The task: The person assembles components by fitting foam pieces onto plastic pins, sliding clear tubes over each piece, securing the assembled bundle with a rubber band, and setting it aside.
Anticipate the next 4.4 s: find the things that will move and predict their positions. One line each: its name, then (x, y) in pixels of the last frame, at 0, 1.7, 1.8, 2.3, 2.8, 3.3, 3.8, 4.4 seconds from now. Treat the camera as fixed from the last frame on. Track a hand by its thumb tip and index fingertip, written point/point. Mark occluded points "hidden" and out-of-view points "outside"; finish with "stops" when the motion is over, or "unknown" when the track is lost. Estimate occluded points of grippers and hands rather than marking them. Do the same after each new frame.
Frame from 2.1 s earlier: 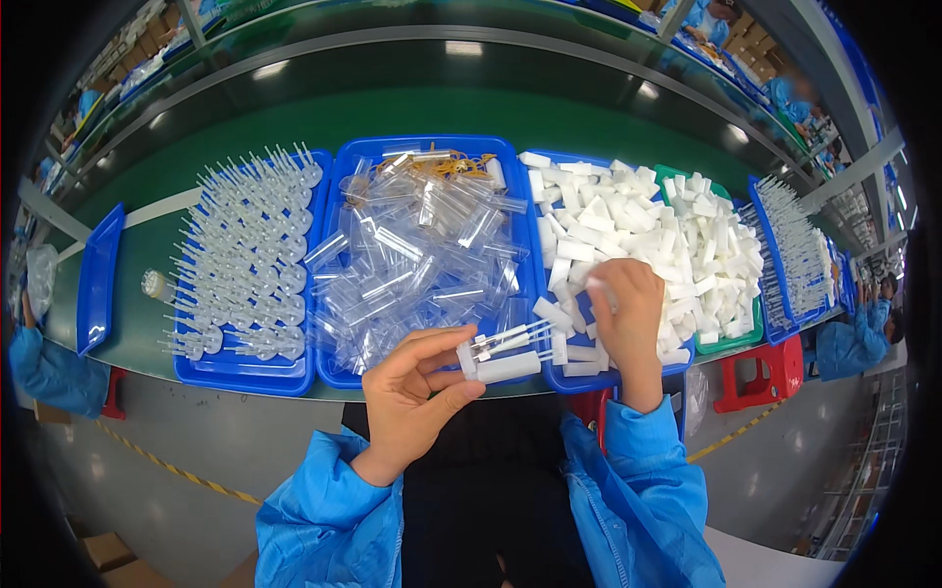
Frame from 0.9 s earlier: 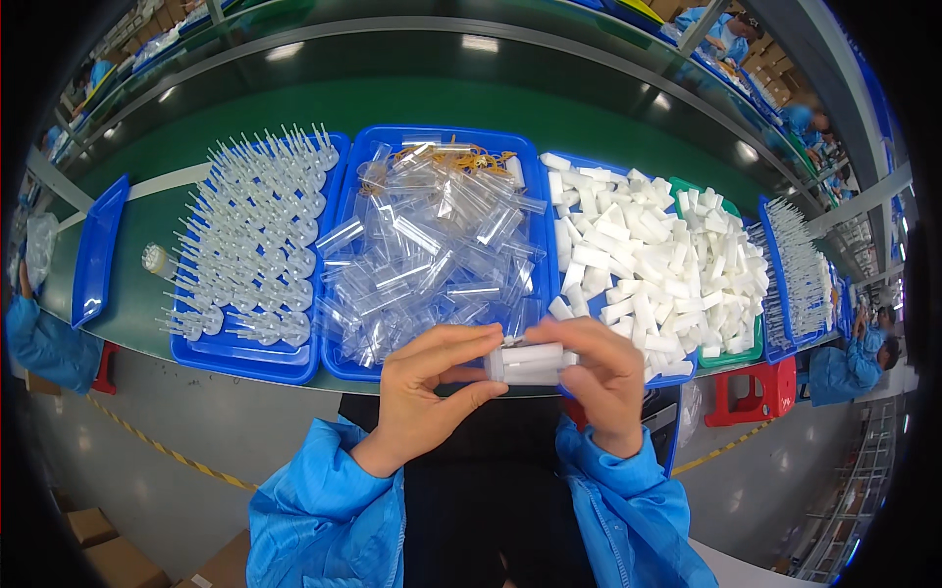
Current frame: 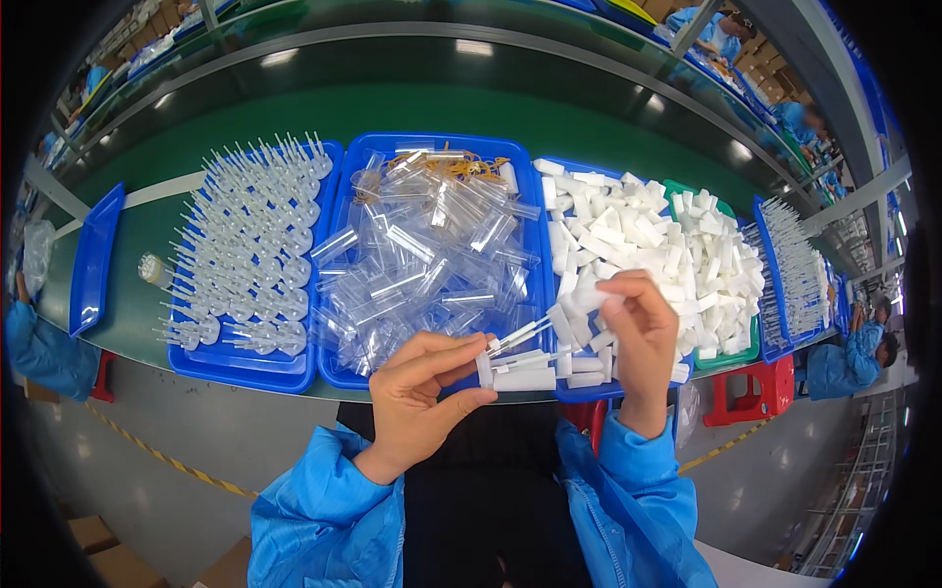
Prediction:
white foam piece: hidden (568, 293) (568, 293) (553, 340) (513, 360) (496, 337) stops
white foam piece: hidden hidden hidden hidden hidden hidden (610, 275) (566, 341)
left hand: (491, 394)/(484, 340) (478, 378)/(479, 340) (479, 369)/(474, 325) (483, 382)/(476, 338) (486, 387)/(486, 346) (479, 375)/(472, 331) (477, 379)/(471, 329) (483, 386)/(474, 337)
right hand: (606, 304)/(604, 289) (579, 314)/(577, 282) (572, 309)/(573, 280) (577, 347)/(571, 327) (554, 349)/(538, 334) (584, 307)/(577, 274) (610, 284)/(607, 265) (578, 336)/(576, 326)

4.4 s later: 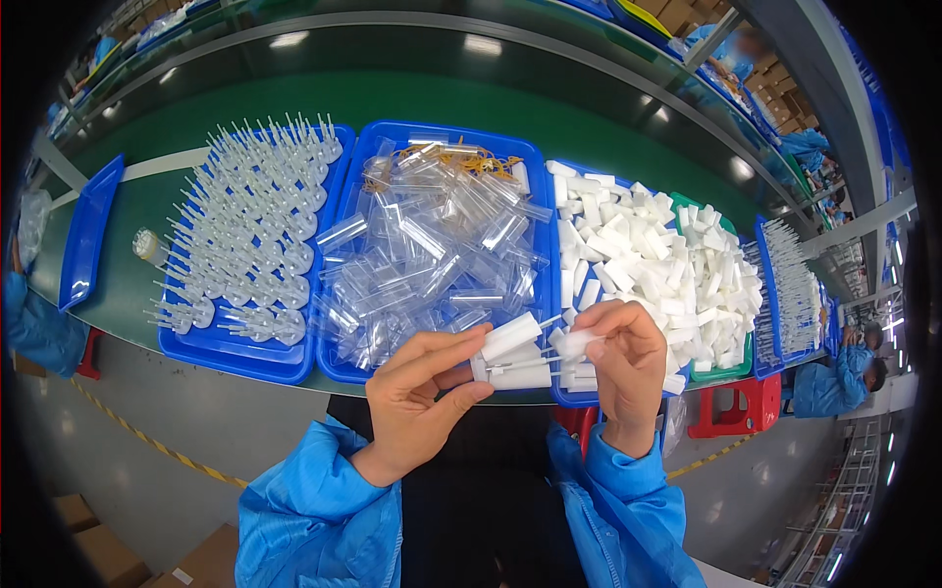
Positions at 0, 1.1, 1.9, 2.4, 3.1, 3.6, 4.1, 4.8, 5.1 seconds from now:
white plastic pin holder: (509, 356) (498, 339) (350, 345) (409, 356) (437, 359) stops
white foam piece: (575, 345) (502, 333) hidden hidden hidden hidden hidden hidden hidden
clear plastic tube: hidden hidden hidden (518, 326) (506, 432) (500, 381) (498, 376) (504, 372) (501, 370)
left hand: (490, 387)/(485, 337) (483, 373)/(479, 316) (359, 381)/(328, 326) (418, 393)/(396, 341) (452, 390)/(449, 361) (455, 386)/(438, 354) (457, 388)/(445, 363) (458, 389)/(461, 364) (459, 388)/(463, 367)
right hand: (587, 342)/(586, 332) (556, 394)/(614, 285) (451, 338)/(446, 313) (541, 317)/(522, 291) (516, 407)/(487, 375) (544, 359)/(529, 352) (532, 368)/(526, 351) (521, 371)/(527, 352) (518, 369)/(524, 347)

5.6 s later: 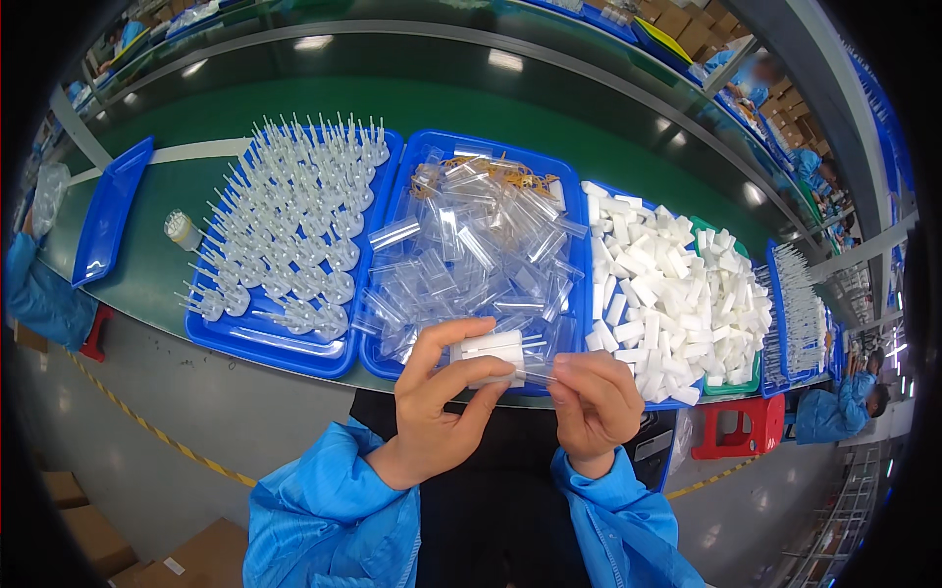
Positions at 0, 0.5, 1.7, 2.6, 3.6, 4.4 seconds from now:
white plastic pin holder: (487, 359) (486, 353) (511, 347) (484, 357) (476, 352) (471, 354)
clear plastic tube: (543, 369) (524, 370) (521, 357) hidden hidden hidden
clear plastic tube: hidden hidden hidden hidden (561, 354) (539, 366)
left hand: (502, 385)/(508, 366) (502, 381)/(506, 359) (491, 374)/(497, 326) (489, 390)/(489, 357) (481, 380)/(482, 349) (482, 380)/(488, 347)
right hand: (544, 381)/(559, 364) (547, 369)/(554, 350) (496, 380)/(560, 323) (569, 305)/(580, 286) (564, 363)/(577, 330) (546, 377)/(564, 349)

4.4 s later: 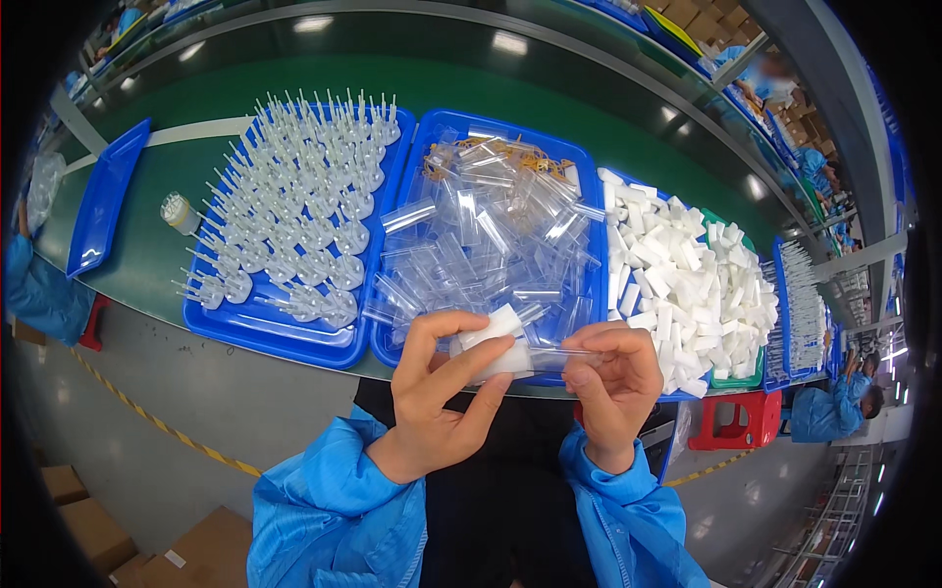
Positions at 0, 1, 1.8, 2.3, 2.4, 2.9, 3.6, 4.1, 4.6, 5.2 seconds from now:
white plastic pin holder: (492, 345) (502, 332) (529, 337) (525, 332) (504, 323) (520, 323) (498, 311) (497, 335) (503, 343) (495, 338)
clear plastic tube: (561, 359) (552, 335) (552, 316) (531, 337) (512, 333) hidden hidden hidden hidden hidden
clear plastic tube: hidden hidden hidden hidden hidden hidden hidden (578, 304) (589, 389) (570, 329)
left hand: (502, 373)/(510, 339) (501, 369)/(524, 332) (518, 364)/(525, 341) (512, 359)/(507, 317) (501, 359)/(489, 310) (509, 362)/(506, 311) (496, 352)/(482, 308) (501, 365)/(495, 329) (507, 374)/(517, 351) (503, 369)/(499, 338)
right hand: (568, 370)/(586, 341) (560, 340)/(587, 305) (509, 366)/(589, 286) (517, 360)/(580, 305) (555, 344)/(601, 294) (517, 365)/(571, 305) (564, 345)/(574, 302) (578, 312)/(589, 281) (613, 333)/(603, 320) (616, 301)/(591, 304)

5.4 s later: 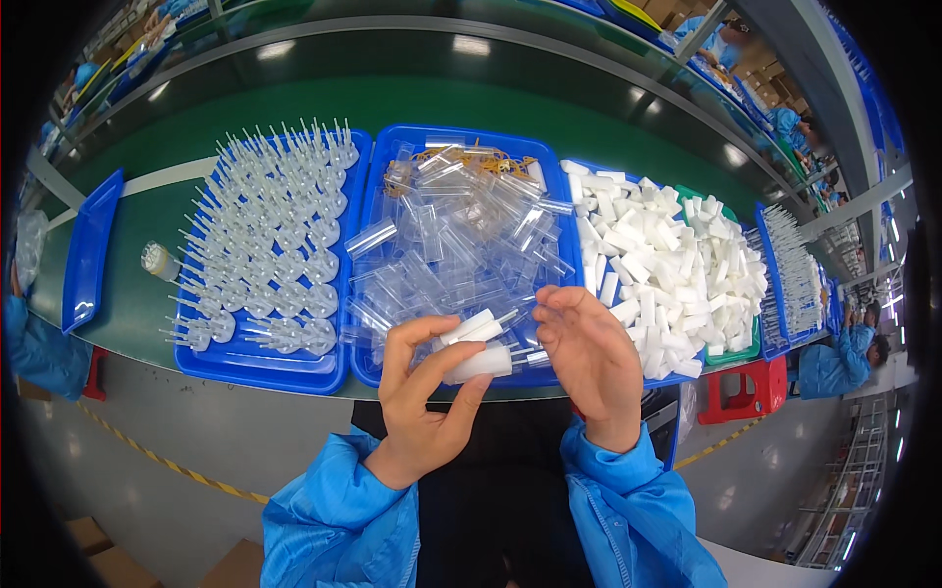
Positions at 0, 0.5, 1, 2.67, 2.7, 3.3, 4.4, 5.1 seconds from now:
white plastic pin holder: (473, 348) (476, 350) (471, 348) (500, 334) (499, 332) (506, 331) (485, 347) (465, 353)
clear plastic tube: (542, 319) (545, 338) (538, 354) (542, 313) (540, 314) (513, 337) hidden hidden
left hand: (486, 376)/(478, 347) (489, 376)/(478, 347) (484, 373)/(474, 344) (488, 366)/(494, 325) (487, 362)/(492, 321) (501, 364)/(479, 309) (482, 381)/(469, 348) (483, 377)/(472, 345)
right hand: (585, 306)/(557, 296) (574, 336)/(572, 309) (563, 353)/(568, 330) (516, 344)/(564, 288) (504, 349)/(563, 285) (494, 363)/(548, 306) (553, 361)/(567, 333) (520, 379)/(538, 356)

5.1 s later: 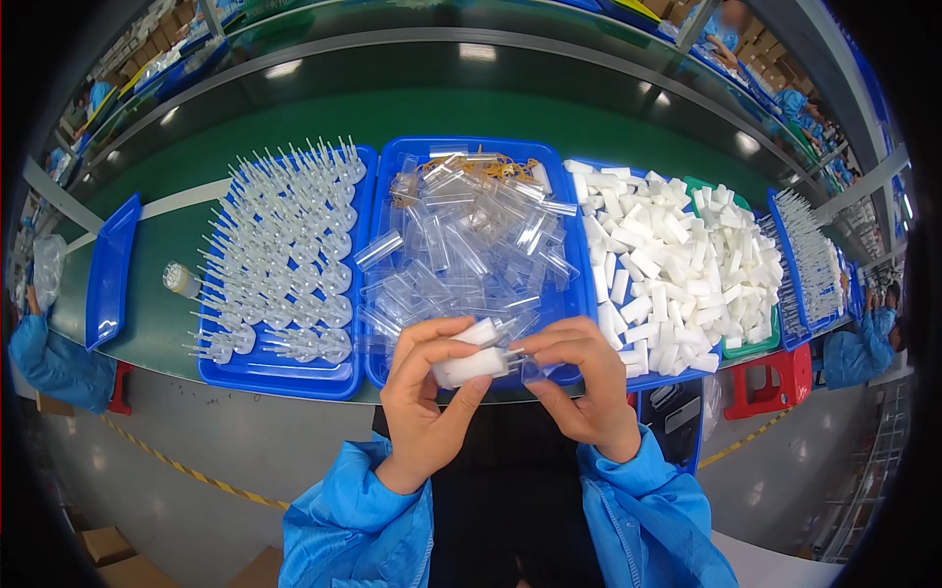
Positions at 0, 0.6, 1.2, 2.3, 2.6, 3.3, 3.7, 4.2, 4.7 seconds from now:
white plastic pin holder: (471, 356) (477, 353) (483, 352) (490, 347) (515, 343) (508, 342) (479, 339) (476, 344) (501, 353)
clear plastic tube: (531, 369) (582, 329) (550, 350) (541, 334) (543, 326) (515, 347) hidden hidden hidden
clear plastic tube: hidden hidden hidden hidden hidden hidden hidden (535, 306) (566, 322)
left hand: (490, 378)/(477, 347) (491, 378)/(484, 355) (498, 375)/(488, 343) (500, 376)/(503, 344) (509, 363)/(499, 330) (510, 365)/(485, 321) (479, 365)/(463, 336) (481, 373)/(464, 351) (500, 382)/(494, 354)
right hand: (528, 379)/(542, 356) (593, 335)/(601, 297) (567, 353)/(576, 330) (546, 348)/(563, 312) (487, 370)/(565, 292) (523, 359)/(546, 314) (536, 337)/(531, 308) (565, 317)/(565, 306) (582, 331)/(567, 296)

